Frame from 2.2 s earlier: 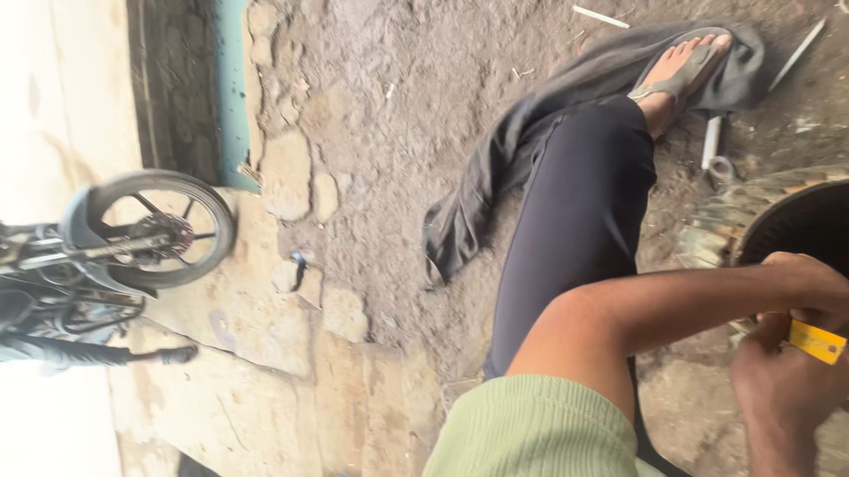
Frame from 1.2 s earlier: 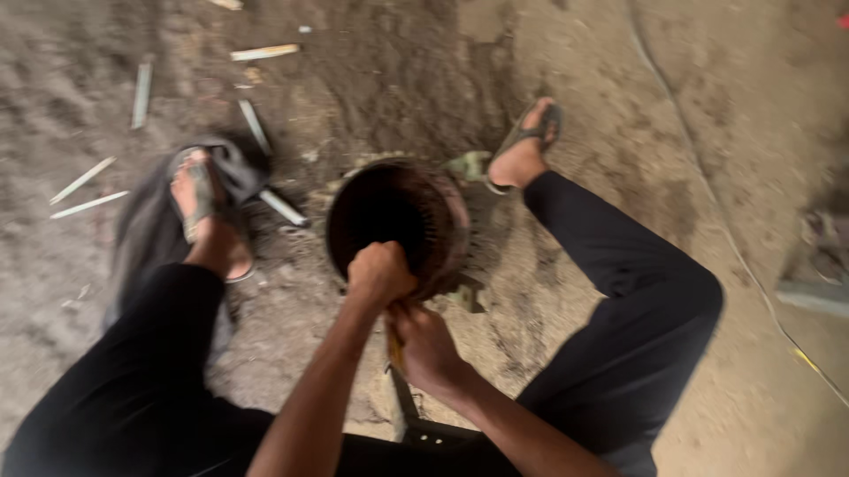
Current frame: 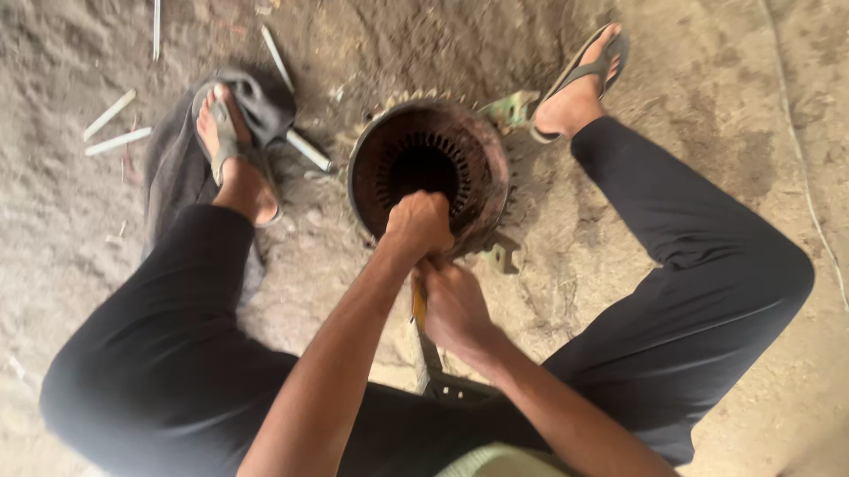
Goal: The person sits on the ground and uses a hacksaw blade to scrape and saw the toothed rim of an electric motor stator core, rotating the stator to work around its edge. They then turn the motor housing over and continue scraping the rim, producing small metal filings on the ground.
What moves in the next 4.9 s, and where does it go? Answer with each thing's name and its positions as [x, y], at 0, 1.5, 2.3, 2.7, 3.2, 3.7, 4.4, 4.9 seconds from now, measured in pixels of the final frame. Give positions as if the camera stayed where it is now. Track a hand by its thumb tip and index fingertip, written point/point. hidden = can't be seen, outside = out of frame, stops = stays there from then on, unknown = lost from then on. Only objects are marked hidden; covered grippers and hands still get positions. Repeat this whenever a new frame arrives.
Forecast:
yellow and black hacksaw blade: [418, 285] [536, 144] [518, 147] [520, 147] [525, 133] [537, 217] [441, 291] [412, 283]
left hand: [441, 235]/[438, 223] [512, 171]/[511, 162] [512, 183]/[508, 163] [510, 194]/[502, 183] [516, 187]/[514, 167] [492, 203]/[495, 187] [421, 146]/[424, 126] [378, 145]/[383, 126]
right hand: [419, 281]/[414, 261] [503, 161]/[488, 157] [482, 154]/[484, 164] [503, 124]/[501, 138] [500, 127]/[505, 143] [543, 198]/[531, 200] [442, 282]/[438, 274] [416, 275]/[407, 256]

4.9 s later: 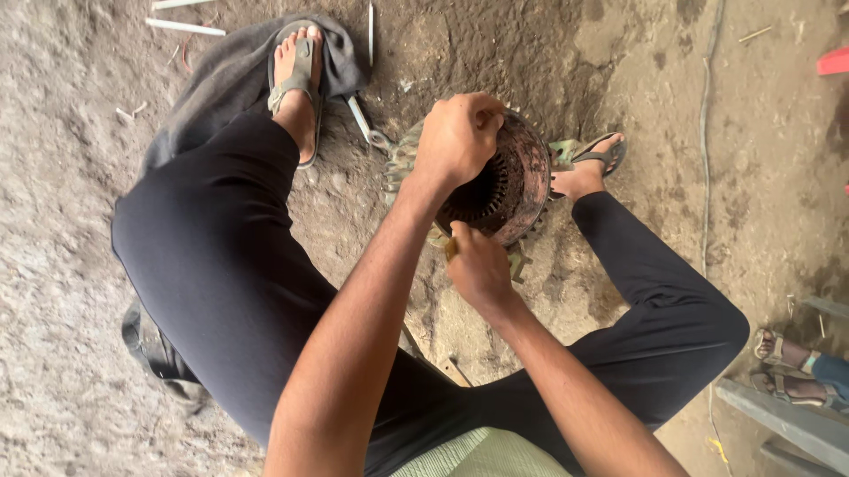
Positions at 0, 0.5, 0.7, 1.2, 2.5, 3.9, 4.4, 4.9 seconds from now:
yellow and black hacksaw blade: [451, 245] [482, 264] [484, 270] [544, 245] [461, 258] [443, 267] [463, 271] [454, 273]
left hand: [493, 120]/[498, 109] [500, 112]/[503, 104] [500, 107]/[501, 103] [511, 94]/[507, 94] [498, 102]/[499, 97] [451, 258]/[434, 280] [465, 279]/[444, 306] [463, 269]/[440, 294]
right hand: [457, 239]/[456, 221] [494, 265]/[484, 250] [493, 260]/[483, 243] [542, 247]/[526, 230] [471, 249]/[464, 237] [459, 255]/[452, 237] [475, 279]/[458, 258] [460, 275]/[460, 244]

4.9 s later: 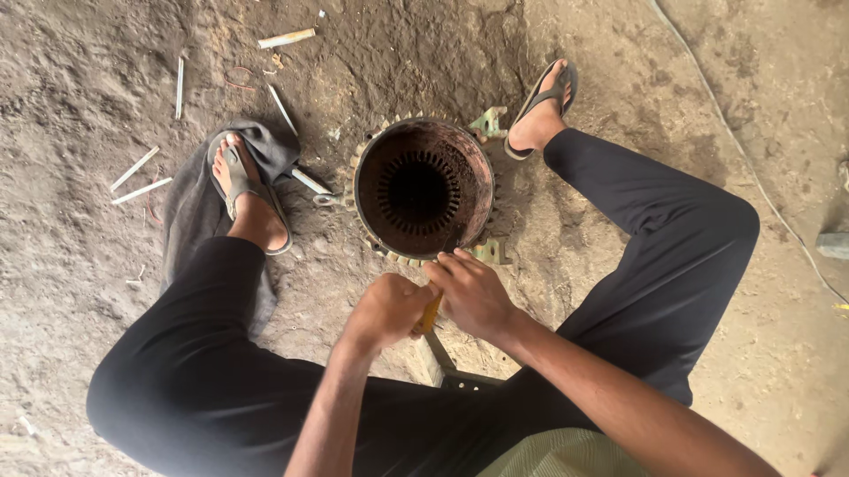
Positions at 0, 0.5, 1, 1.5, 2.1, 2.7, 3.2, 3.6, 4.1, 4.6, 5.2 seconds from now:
yellow and black hacksaw blade: [434, 294] [418, 292] [448, 289] [470, 276] [500, 266] [506, 240] [531, 169] [495, 145] [506, 151] [511, 178] [514, 192]
left hand: [435, 289]/[423, 323] [420, 285]/[410, 311] [445, 297]/[442, 323] [446, 269]/[442, 300] [503, 279]/[519, 294] [510, 257]/[527, 263] [521, 257]/[516, 255] [536, 259]/[530, 251] [540, 253]/[536, 248] [535, 269]/[529, 266] [531, 280]/[523, 285]
right hand: [446, 289]/[430, 262] [441, 284]/[420, 265] [457, 298]/[440, 282] [464, 277]/[446, 260] [513, 272]/[484, 263] [538, 234]/[514, 236] [576, 144]/[546, 152] [525, 120]/[512, 117] [540, 124]/[533, 123] [536, 159]/[532, 159] [537, 175]/[538, 171]

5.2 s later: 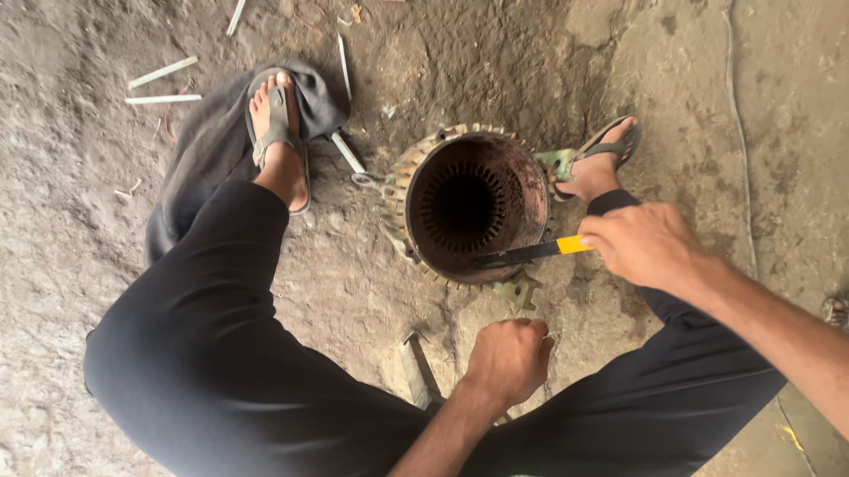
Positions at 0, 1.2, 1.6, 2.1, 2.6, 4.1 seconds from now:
yellow and black hacksaw blade: [557, 246] [571, 259] [585, 182] [558, 151] [538, 135] [557, 242]
left hand: [547, 344]/[537, 345] [483, 263]/[479, 266] [463, 245]/[461, 243] [432, 215]/[437, 207] [434, 192]/[435, 178] [419, 189]/[423, 179]
right hand: [588, 239]/[589, 235] [604, 267]/[603, 263] [627, 198]/[591, 169] [608, 163]/[590, 127] [596, 153]/[567, 121] [603, 242]/[580, 239]

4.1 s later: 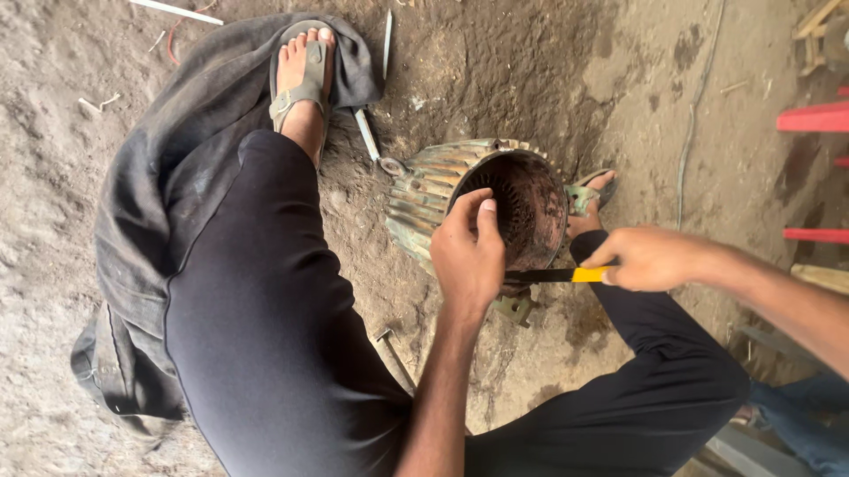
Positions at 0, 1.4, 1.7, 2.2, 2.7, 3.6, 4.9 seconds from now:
yellow and black hacksaw blade: [570, 276] [584, 280] [579, 284] [522, 219] [625, 260] [710, 247] [736, 265]
finned electric motor stator housing: [483, 212] [483, 212] [483, 212] [483, 212] [483, 212] [448, 233] [419, 269]
left hand: [488, 201]/[487, 192] [476, 196]/[478, 185] [470, 193]/[474, 181] [403, 181]/[411, 153] [373, 194]/[374, 182] [355, 176]/[378, 156] [322, 160]/[321, 153]
right hand: [616, 285]/[590, 278] [615, 298]/[588, 287] [612, 307]/[596, 298] [554, 240]/[543, 219] [645, 291]/[636, 273] [704, 281]/[674, 263] [723, 304]/[700, 279]

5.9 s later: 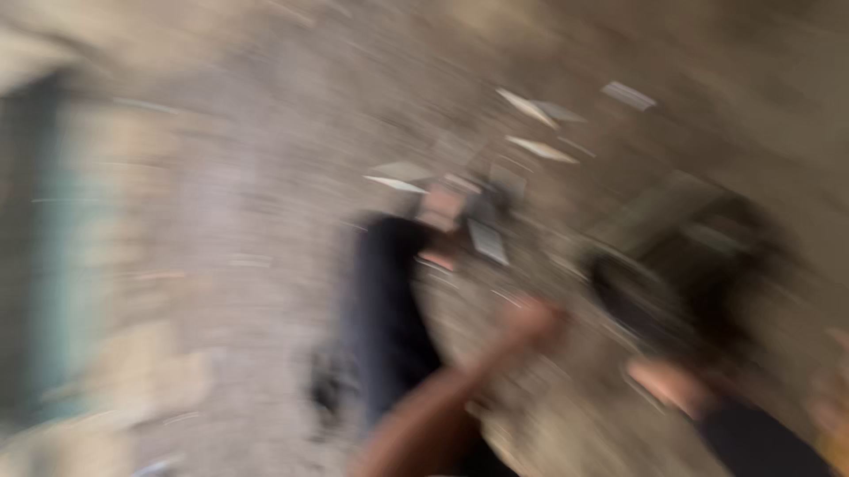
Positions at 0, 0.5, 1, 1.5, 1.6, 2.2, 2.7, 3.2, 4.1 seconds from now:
yellow and black hacksaw blade: [721, 348] [682, 359] [620, 373] [614, 369] [600, 384] [584, 455] hidden hidden [571, 350]
left hand: [548, 310]/[551, 306] [508, 270]/[509, 278] [515, 150]/[516, 154] [493, 145]/[485, 142] [489, 147]/[482, 142] [499, 155]/[483, 146] [495, 158]/[484, 152] [494, 148]/[480, 134] [517, 161]/[505, 151]
right hand: [846, 352]/[825, 330] [696, 402]/[677, 391] [607, 392]/[634, 367] [596, 388]/[620, 364] [595, 389]/[616, 361] [596, 396]/[604, 392] [571, 358]/[569, 357] [563, 374]/[559, 373] [583, 301]/[565, 300]

